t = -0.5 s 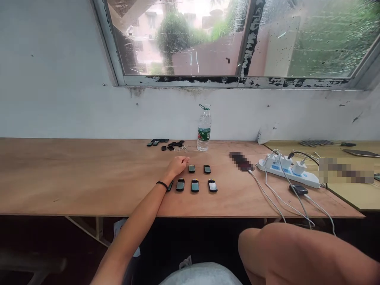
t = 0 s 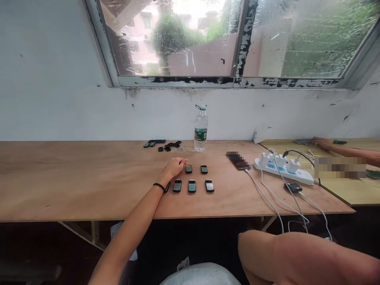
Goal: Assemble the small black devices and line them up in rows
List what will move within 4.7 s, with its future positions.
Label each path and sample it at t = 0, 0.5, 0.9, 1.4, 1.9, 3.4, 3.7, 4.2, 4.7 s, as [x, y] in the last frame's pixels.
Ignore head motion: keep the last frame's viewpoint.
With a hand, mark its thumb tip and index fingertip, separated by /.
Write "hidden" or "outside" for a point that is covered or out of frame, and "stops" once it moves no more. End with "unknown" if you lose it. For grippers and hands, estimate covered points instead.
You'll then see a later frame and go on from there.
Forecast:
left hand: [186, 159]/[186, 166] [204, 163]/[203, 167] [208, 169]/[205, 168] [202, 168]/[202, 169] [202, 170]/[203, 169] [165, 189]/[164, 188] [167, 192]/[167, 188] [164, 192]/[164, 192] [164, 193]/[164, 193]

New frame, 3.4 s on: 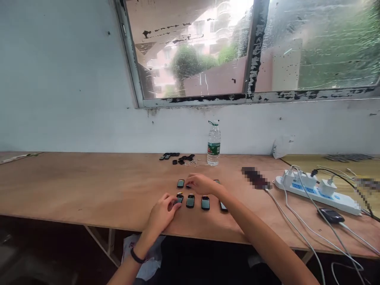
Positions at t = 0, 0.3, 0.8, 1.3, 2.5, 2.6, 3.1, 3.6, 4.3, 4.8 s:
green circuit board with screen: [205, 204] [205, 204] [205, 204] [205, 204] [205, 204] [205, 204] [205, 204] [206, 202] [208, 196] [212, 189]
left hand: [178, 202]/[178, 201] [180, 206]/[181, 202] [178, 206]/[177, 206] [177, 206]/[177, 207] [178, 206]/[178, 206] [178, 206]/[178, 204] [181, 206]/[182, 205] [203, 209]/[206, 195] [206, 209]/[207, 194] [206, 211]/[206, 196]
right hand: [190, 183]/[184, 187] [184, 194]/[177, 198] [186, 194]/[179, 196] [184, 196]/[181, 195] unknown

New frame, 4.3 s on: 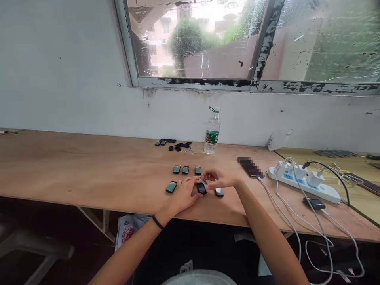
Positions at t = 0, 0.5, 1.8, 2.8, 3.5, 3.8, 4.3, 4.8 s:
small black device casing: [201, 188] [201, 189] [202, 187] [200, 183] [198, 180] stops
green circuit board with screen: [204, 182] [210, 176] [203, 179] [204, 176] [204, 178] [203, 177] [200, 179] [199, 180]
left hand: [201, 194]/[203, 180] [201, 196]/[202, 182] [203, 192]/[200, 177] [201, 189]/[197, 174] [197, 187]/[196, 173] stops
right hand: [206, 191]/[204, 182] [218, 183]/[207, 173] [206, 187]/[202, 177] [207, 184]/[202, 174] [207, 185]/[202, 174] [207, 185]/[201, 174] [202, 186]/[199, 176] [202, 187]/[199, 177]

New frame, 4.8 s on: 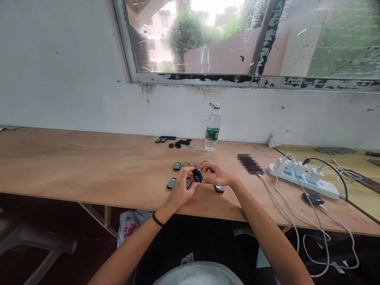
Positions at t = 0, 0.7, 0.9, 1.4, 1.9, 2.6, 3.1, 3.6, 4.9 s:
left hand: [199, 183]/[196, 170] [197, 180]/[192, 168] [195, 176]/[192, 166] [196, 176]/[196, 169] stops

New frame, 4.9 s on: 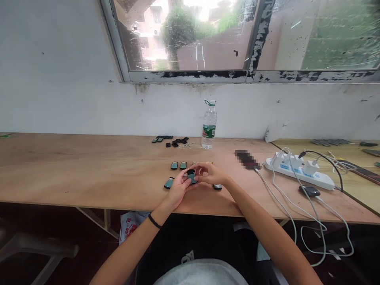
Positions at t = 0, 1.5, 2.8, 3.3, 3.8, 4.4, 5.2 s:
small black device casing: [191, 177] [198, 187] stops
green circuit board with screen: [192, 178] [198, 188] stops
left hand: [193, 178]/[193, 169] [195, 184]/[194, 174] [196, 194]/[199, 195] [197, 195]/[200, 193] [195, 193]/[197, 187] [187, 187]/[184, 186] [185, 184]/[184, 183]
right hand: [194, 179]/[189, 171] [198, 183]/[194, 177] [199, 186]/[196, 182] [199, 187]/[195, 183] [196, 173]/[191, 177] [190, 176]/[186, 177] [185, 178]/[187, 176]

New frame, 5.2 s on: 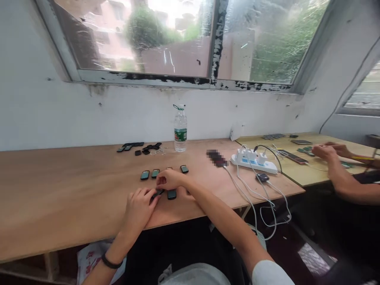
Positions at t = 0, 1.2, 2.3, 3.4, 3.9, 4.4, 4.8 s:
left hand: [156, 196]/[156, 195] [157, 195]/[154, 193] [173, 194]/[173, 192] [170, 198]/[172, 200] [170, 198]/[172, 201] [171, 198]/[171, 202] [167, 198]/[173, 195]
right hand: [157, 189]/[158, 187] [168, 178]/[162, 179] [168, 181]/[166, 183] [169, 185]/[169, 185] [169, 188]/[168, 190] [171, 191]/[169, 192] [170, 185]/[164, 189]

